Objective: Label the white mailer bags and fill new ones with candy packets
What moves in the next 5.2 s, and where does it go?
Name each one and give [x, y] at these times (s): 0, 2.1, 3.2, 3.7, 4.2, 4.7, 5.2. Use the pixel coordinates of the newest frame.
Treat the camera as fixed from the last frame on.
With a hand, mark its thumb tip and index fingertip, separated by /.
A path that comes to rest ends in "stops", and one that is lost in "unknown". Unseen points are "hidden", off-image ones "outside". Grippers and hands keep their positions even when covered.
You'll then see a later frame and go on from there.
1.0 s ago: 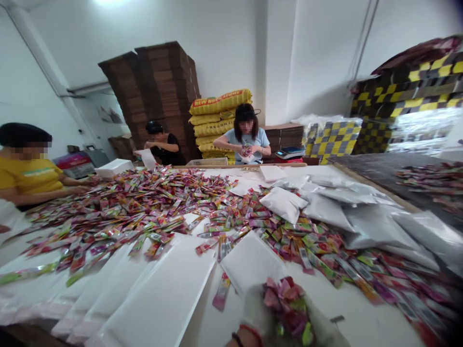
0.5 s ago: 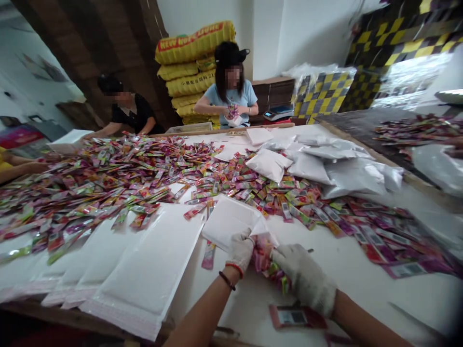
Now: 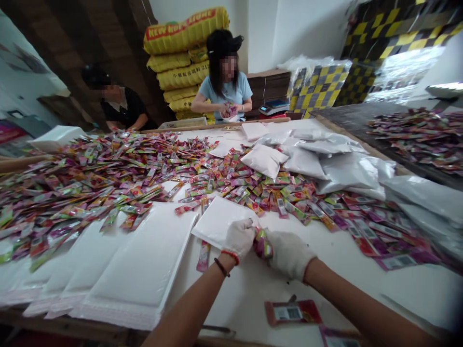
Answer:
white padded mailer bag: [223, 223] [234, 194] [242, 225] [251, 239] [239, 235] [238, 230] [238, 224]
bunch of colorful candy packets: [262, 244] [242, 157] hidden hidden hidden hidden hidden
left hand: [254, 231]/[258, 233] [227, 159]/[222, 166] [280, 257]/[278, 259] [245, 218]/[245, 212] [255, 235]/[258, 224] [266, 244]/[268, 228] [259, 256]/[263, 236]
right hand: [268, 252]/[265, 240] [268, 156]/[282, 160] unknown

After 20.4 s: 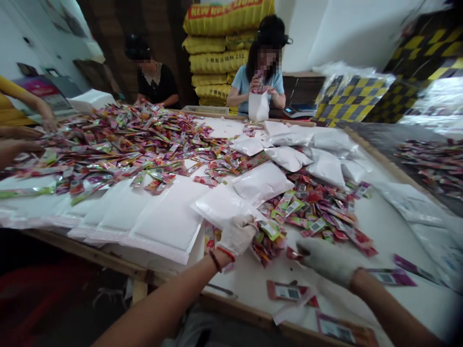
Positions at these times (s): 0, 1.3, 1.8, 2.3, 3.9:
white padded mailer bag: [223, 207] [267, 198] [273, 192] [282, 185] [239, 224]
bunch of colorful candy packets: [268, 241] [282, 165] [280, 152] hidden hidden
left hand: [258, 219]/[255, 229] [255, 170]/[249, 173] [264, 157]/[256, 160] [261, 150]/[258, 158] [258, 228]/[260, 218]
right hand: [304, 257]/[303, 259] [287, 174]/[293, 190] unknown

